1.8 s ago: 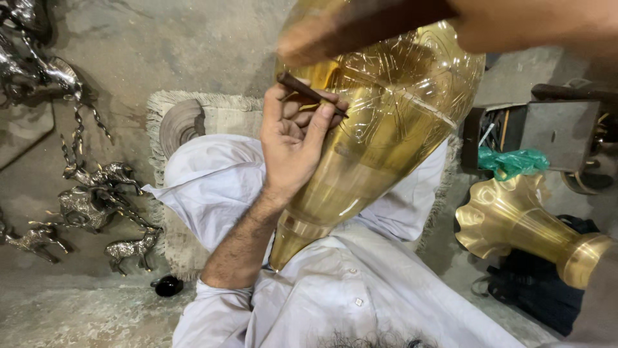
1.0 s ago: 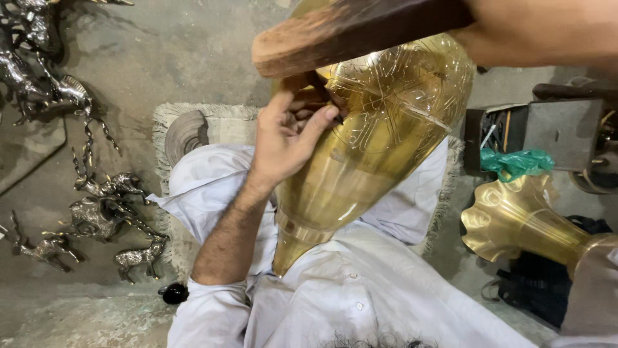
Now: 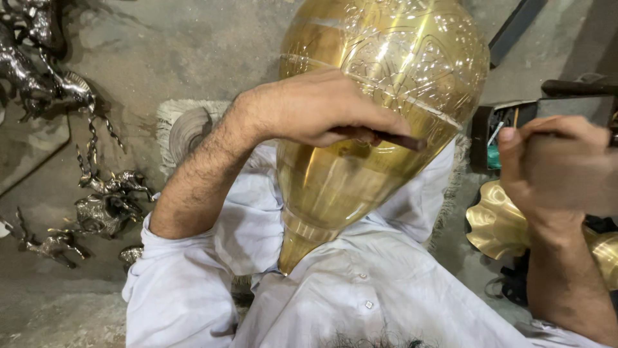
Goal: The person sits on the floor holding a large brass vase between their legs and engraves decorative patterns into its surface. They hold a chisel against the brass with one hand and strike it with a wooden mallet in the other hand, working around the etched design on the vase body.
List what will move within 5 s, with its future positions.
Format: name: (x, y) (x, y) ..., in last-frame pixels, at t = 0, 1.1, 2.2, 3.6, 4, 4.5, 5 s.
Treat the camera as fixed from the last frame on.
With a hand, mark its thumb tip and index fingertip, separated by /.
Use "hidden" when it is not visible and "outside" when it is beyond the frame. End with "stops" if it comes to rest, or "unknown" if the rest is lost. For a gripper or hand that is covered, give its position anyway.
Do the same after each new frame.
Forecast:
dark metal chisel: (394, 139) (373, 91) (413, 110) (396, 122) (390, 104) (343, 90) (350, 87)
wooden mallet: (575, 174) (559, 45) (563, 149) (497, 121) (567, 95) (551, 49) (507, 81)
left hand: (364, 142)/(412, 129) (370, 116)/(380, 71) (389, 126)/(425, 95) (376, 132)/(420, 102) (367, 124)/(396, 87) (344, 115)/(347, 73) (349, 114)/(356, 76)
right hand: (507, 133)/(534, 123) (503, 71)/(517, 67) (518, 142)/(541, 129) (519, 122)/(544, 108) (508, 106)/(531, 107) (480, 50)/(486, 46) (486, 133)/(499, 109)

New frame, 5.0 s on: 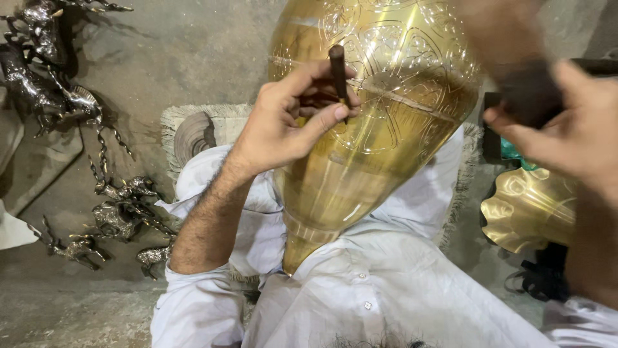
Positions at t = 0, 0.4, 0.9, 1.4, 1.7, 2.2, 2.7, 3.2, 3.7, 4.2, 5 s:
dark metal chisel: (341, 82) (395, 86) (404, 98) (405, 105) (402, 103) (389, 92) (356, 87) (349, 64) (343, 59) (355, 57) (378, 71)
wooden mallet: (517, 63) (486, 96) (600, 83) (599, 76) (602, 65) (494, 71) (435, 55) (422, 37) outside outside (498, 40)
left hand: (342, 110)/(347, 70) (372, 116)/(397, 73) (376, 119)/(411, 86) (380, 124)/(415, 94) (377, 123)/(414, 91) (365, 117)/(391, 82) (346, 110)/(359, 73) (343, 91)/(350, 51) (340, 86)/(343, 51) (347, 87)/(356, 47) (363, 95)/(391, 56)
right hand: (495, 120)/(509, 94) (478, 134)/(506, 124) (518, 114)/(544, 105) (503, 110)/(533, 92) (507, 100)/(539, 87) (498, 94)/(521, 73) (478, 82)/(506, 46) (469, 65)/(487, 43) (441, 35)/outside (458, 37)/outside (484, 79)/(512, 64)

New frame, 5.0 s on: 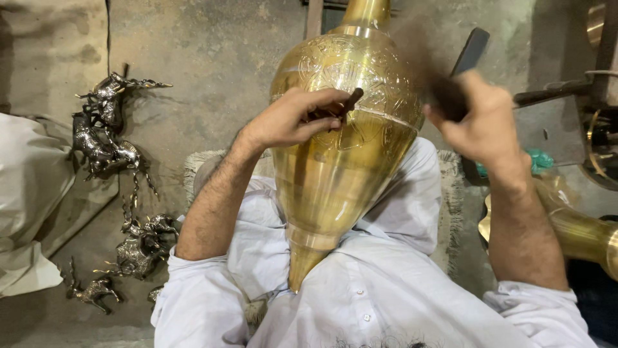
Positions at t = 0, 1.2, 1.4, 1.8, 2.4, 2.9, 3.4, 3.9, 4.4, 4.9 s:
dark metal chisel: (349, 104) (337, 114) (361, 123) (376, 118) (358, 104) (359, 107) (365, 110) (368, 114) (370, 118) (374, 133)
wooden mallet: (435, 77) (442, 129) (444, 130) (450, 127) (524, 93) (524, 88) (496, 89) (506, 84) (480, 100) (480, 116)
left hand: (340, 123)/(356, 93) (332, 136)/(335, 104) (349, 142)/(362, 110) (358, 137)/(373, 108) (344, 129)/(348, 96) (346, 129)/(351, 100) (351, 133)/(357, 107) (351, 138)/(358, 110) (353, 139)/(364, 108) (353, 147)/(381, 121)
right hand: (433, 105)/(450, 92) (432, 168)/(446, 151) (442, 161)/(459, 148) (450, 158)/(477, 154) (476, 123)/(492, 112) (485, 112)/(499, 117) (467, 117)/(480, 107) (454, 118)/(470, 95) (458, 127)/(481, 112) (458, 142)/(486, 121)

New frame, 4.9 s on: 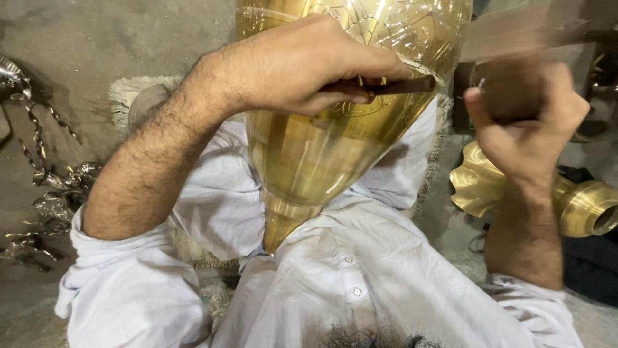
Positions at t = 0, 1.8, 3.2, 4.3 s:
dark metal chisel: (398, 88) (333, 46) (384, 73) (383, 84)
wooden mallet: (512, 68) outside (463, 65) (560, 71)
left hand: (364, 102)/(413, 73) (334, 78)/(330, 33) (356, 94)/(393, 60) (354, 98)/(395, 69)
right hand: (474, 96)/(518, 76) (469, 17)/outside (462, 103)/(496, 91) (488, 106)/(522, 94)

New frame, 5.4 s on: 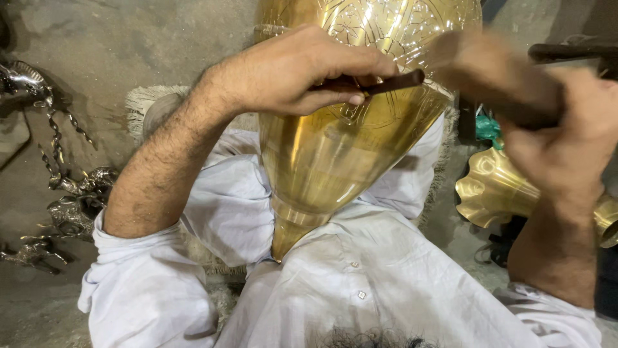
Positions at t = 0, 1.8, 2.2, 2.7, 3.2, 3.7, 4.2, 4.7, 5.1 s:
dark metal chisel: (390, 84) (346, 55) (314, 46) (378, 66) (379, 67) (383, 64) (329, 66) (345, 66) (359, 67)
wooden mallet: (497, 79) outside (504, 37) (523, 47) (590, 31) (590, 24) outside (285, 92) (282, 110)
left hand: (363, 102)/(404, 70) (372, 66)/(380, 14) (335, 69)/(334, 24) (357, 96)/(375, 48) (361, 98)/(381, 49) (370, 97)/(385, 48) (341, 89)/(329, 56) (334, 116)/(318, 105) (329, 117)/(310, 107)
right hand: (503, 118)/(534, 95) (426, 16)/outside (481, 90)/(509, 48) (497, 97)/(527, 66) (541, 62)/(557, 72) (511, 44)/(528, 46) (472, 16)/(480, 1) (398, 45)/(381, 4) (397, 68)/(374, 27)

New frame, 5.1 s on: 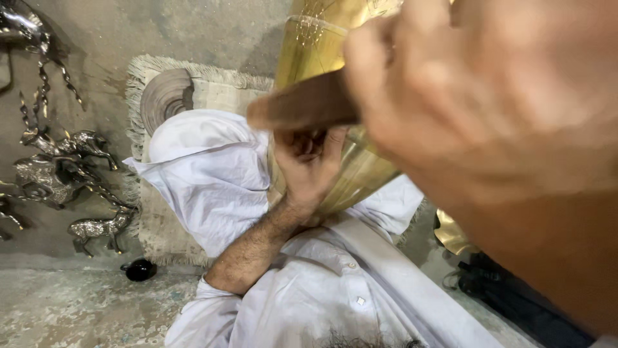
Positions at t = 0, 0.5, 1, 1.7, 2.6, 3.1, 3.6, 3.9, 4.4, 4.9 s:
dark metal chisel: (382, 79) (401, 83) (402, 97) (403, 84) (353, 84) (315, 91) (320, 83) (354, 70) (407, 101) (397, 110)
wooden mallet: (309, 104) (473, 67) (498, 95) (482, 101) (457, 47) (448, 40) (440, 33) (435, 29) (567, 105) (482, 118)
left hand: (339, 124)/(322, 110) (379, 107)/(403, 64) (387, 109)/(414, 67) (374, 109)/(405, 70) (350, 103)/(347, 69) (332, 109)/(317, 89) (339, 99)/(327, 77) (364, 92)/(367, 63) (380, 116)/(414, 94) (369, 114)/(402, 93)
right hand: (429, 85)/(417, 42) (483, 111)/(511, 74) (517, 129)/(531, 114) (481, 147)/(509, 122) (480, 70)/(485, 47) unknown

